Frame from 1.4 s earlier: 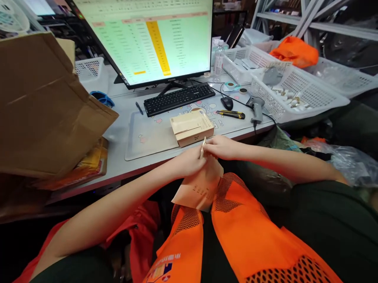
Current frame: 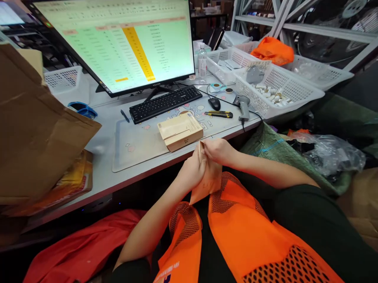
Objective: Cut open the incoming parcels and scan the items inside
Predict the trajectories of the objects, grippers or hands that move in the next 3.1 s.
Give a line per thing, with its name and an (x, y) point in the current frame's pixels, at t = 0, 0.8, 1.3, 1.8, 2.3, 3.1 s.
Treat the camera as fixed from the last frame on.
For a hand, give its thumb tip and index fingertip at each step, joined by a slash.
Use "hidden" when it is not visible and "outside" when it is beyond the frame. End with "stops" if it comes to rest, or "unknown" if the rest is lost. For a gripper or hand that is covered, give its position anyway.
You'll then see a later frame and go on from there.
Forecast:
brown paper envelope: (207, 178) (210, 185) (215, 184) (216, 190) stops
left hand: (204, 160)/(202, 146) (205, 168)/(203, 158) (209, 168)/(206, 161) (212, 175)/(211, 169) (211, 177)/(211, 173) (210, 184)/(209, 179)
right hand: (202, 148)/(204, 149) (203, 158)/(206, 161) (212, 164)/(219, 158) (212, 166)/(213, 164) (220, 172)/(220, 169) (236, 174)/(234, 175)

